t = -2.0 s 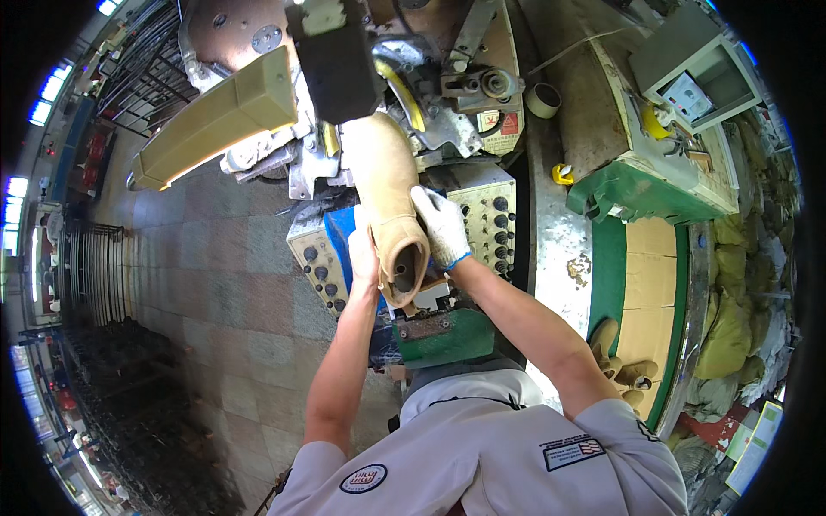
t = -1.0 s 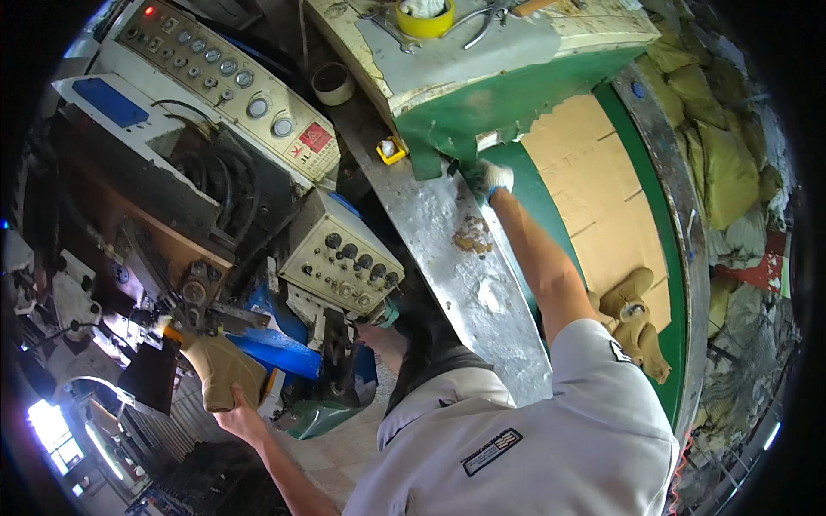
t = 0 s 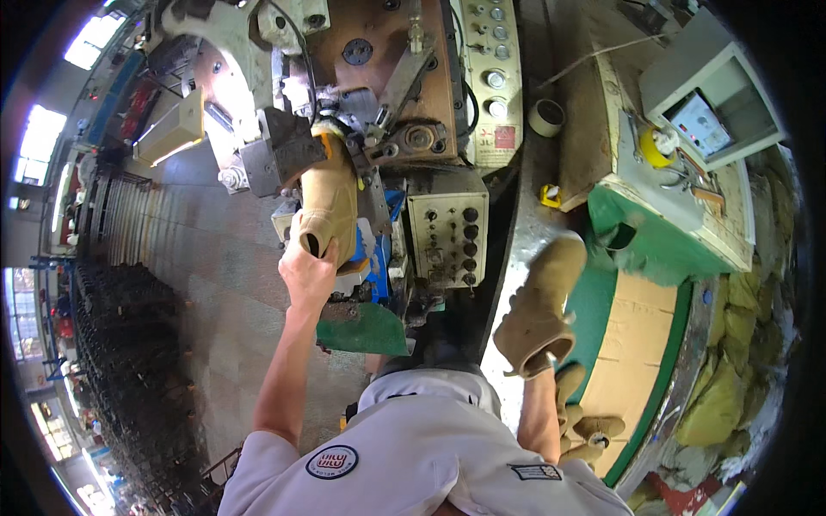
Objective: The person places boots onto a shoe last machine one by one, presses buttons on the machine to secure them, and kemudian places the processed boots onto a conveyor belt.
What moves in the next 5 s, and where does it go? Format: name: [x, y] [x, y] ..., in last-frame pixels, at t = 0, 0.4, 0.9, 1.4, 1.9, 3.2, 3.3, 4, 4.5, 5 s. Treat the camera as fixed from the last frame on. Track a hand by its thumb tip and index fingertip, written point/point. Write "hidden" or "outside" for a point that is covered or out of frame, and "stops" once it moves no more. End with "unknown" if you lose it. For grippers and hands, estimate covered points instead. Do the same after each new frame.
tan suede boot: [328, 193] [312, 252] hidden hidden hidden [270, 332] [307, 337] [572, 370] stops
tan suede boot: [539, 307] [369, 278] [313, 216] [310, 199] [309, 198] [266, 249] [266, 249] [343, 213] [326, 211] [365, 324]
left hand: [335, 240]/[306, 208] [303, 265]/[305, 231] [302, 201]/[302, 183] [315, 206]/[339, 205] [321, 205]/[341, 204] [251, 363]/[261, 330] [279, 363]/[288, 333] [339, 246]/[303, 221] [334, 242]/[310, 223] [327, 326]/[357, 293]
right hand: [547, 315]/[533, 297] [426, 258]/[409, 243] [363, 200]/[364, 188] [361, 179]/[354, 182] [355, 181]/[350, 183] [429, 316]/[410, 278] [411, 321]/[374, 269] [579, 343]/[585, 349] [557, 323]/[572, 319] [482, 271]/[415, 238]

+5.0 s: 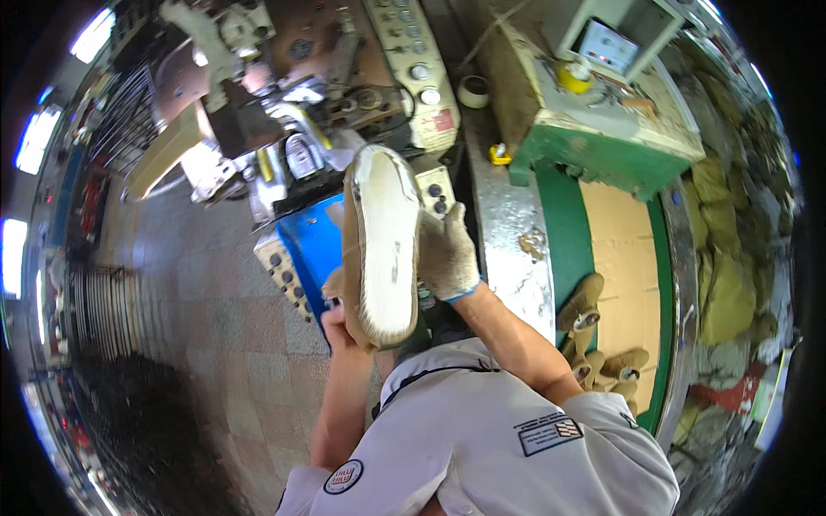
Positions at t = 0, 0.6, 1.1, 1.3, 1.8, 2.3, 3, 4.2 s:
tan suede boot: [379, 248] [593, 295] [629, 312] [623, 322] [613, 333] stops
left hand: [339, 305]/[358, 270] [372, 275]/[361, 265] [365, 280]/[365, 274] [372, 270]/[369, 265] [382, 272]/[373, 262] [359, 256]/[365, 253] [318, 266]/[332, 262] [360, 265]/[365, 270]
right hand: [462, 200]/[396, 198] [597, 272]/[576, 270] [608, 324]/[610, 324] [607, 316]/[612, 319] [435, 279]/[436, 267] [417, 274]/[413, 271] [424, 273]/[417, 272] [427, 269]/[418, 271]

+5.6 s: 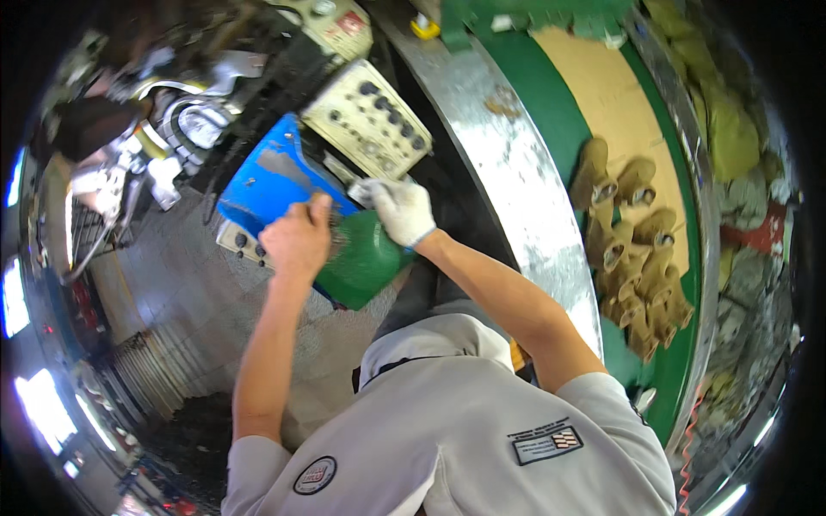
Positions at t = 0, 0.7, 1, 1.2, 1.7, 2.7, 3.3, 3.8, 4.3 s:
left hand: [322, 199]/[302, 219] [257, 222]/[242, 200] [254, 228]/[233, 201] [272, 213]/[252, 190] [268, 215]/[246, 200] [300, 214]/[282, 208] [307, 207]/[294, 210] stops
right hand: [375, 186]/[367, 190] [388, 233]/[392, 230] [367, 210]/[363, 209] [363, 208]/[358, 207] [352, 230]/[351, 224] [343, 238]/[339, 239] [349, 241]/[345, 243] stops

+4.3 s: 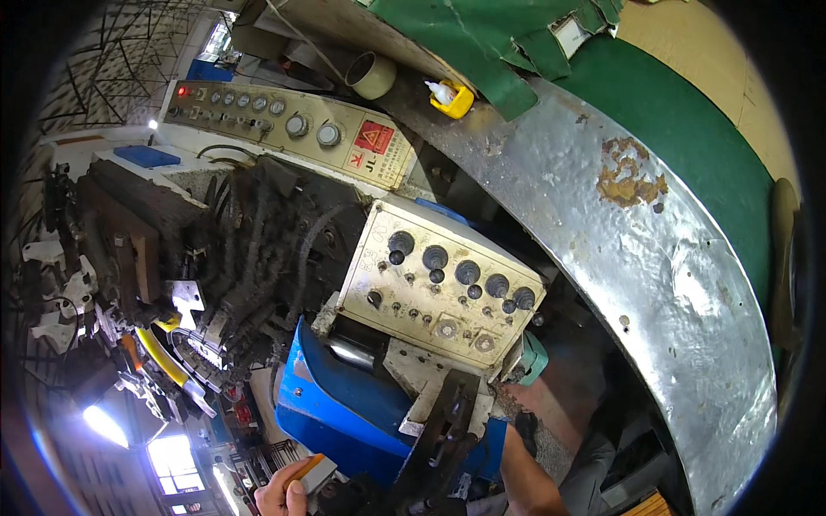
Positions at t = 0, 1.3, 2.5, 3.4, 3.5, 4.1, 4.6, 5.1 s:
left hand: [297, 482]/[310, 465] [301, 492]/[291, 470] [201, 446]/[201, 428] [326, 484]/[302, 461] [321, 483]/[301, 460] [300, 514]/[283, 475] [286, 500]/[278, 468] [319, 511]/[278, 484]
right hand: [483, 406]/[476, 410] [661, 358]/[689, 272] [671, 339]/[687, 267] [606, 376]/[619, 333] [567, 419]/[576, 397] [470, 394]/[466, 390] [463, 400]/[462, 402] [464, 410]/[466, 410]

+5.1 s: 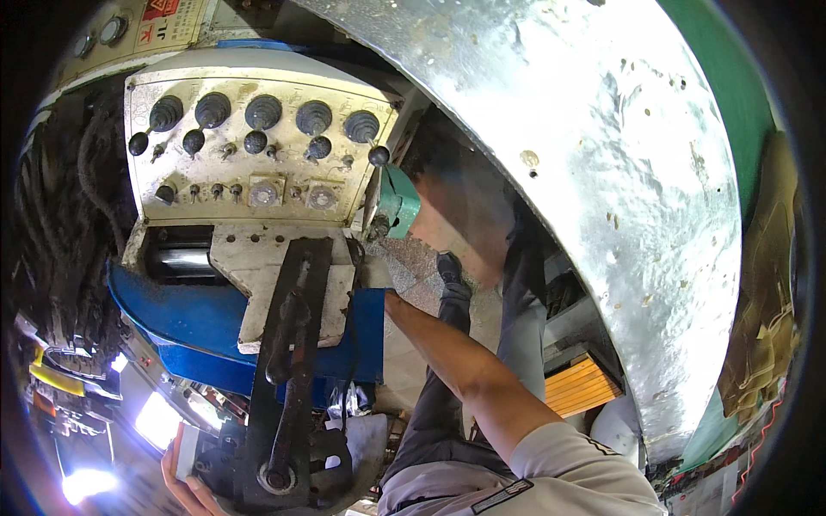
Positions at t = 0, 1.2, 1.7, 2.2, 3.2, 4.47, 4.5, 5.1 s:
left hand: [225, 475]/[176, 469] [197, 474]/[177, 449] [205, 449]/[179, 433] [191, 448]/[171, 438] [125, 442]/[112, 429] [122, 443]/[110, 430] [121, 444]/[109, 431] [143, 451]/[127, 435]
right hand: [349, 270]/[352, 268] [367, 247]/[360, 254] [533, 274]/[529, 284] [563, 268]/[561, 275] [548, 229]/[547, 227] [586, 128]/[610, 100] [587, 127]/[612, 99] [584, 131]/[608, 106]

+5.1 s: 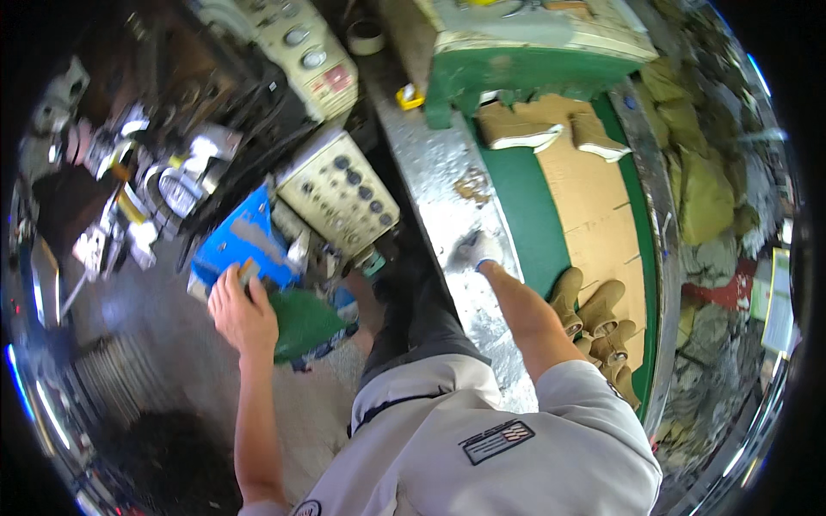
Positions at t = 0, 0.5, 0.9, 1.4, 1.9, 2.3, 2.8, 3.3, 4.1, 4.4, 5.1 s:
tan suede boot: [515, 129] [515, 129] [514, 131] [435, 180] [218, 280] [172, 250] [183, 241] [192, 236] [192, 241] [201, 246] [190, 266]
left hand: [251, 278]/[235, 265] [280, 303]/[264, 291] [280, 310]/[266, 297] [276, 276]/[282, 276] [209, 263]/[213, 261] [169, 251]/[165, 239] [197, 251]/[215, 239] [195, 246]/[215, 233] [200, 253]/[218, 243] [185, 293]/[190, 276] [197, 286]/[175, 289]
right hand: [462, 249]/[475, 242] [474, 203]/[476, 219] [508, 132]/[518, 143] [460, 181]/[431, 177] [255, 242]/[252, 229] [201, 211]/[199, 204] [209, 211]/[214, 211] [228, 215]/[229, 203] [225, 209]/[232, 207] [383, 198]/[375, 192] [553, 217]/[548, 220]

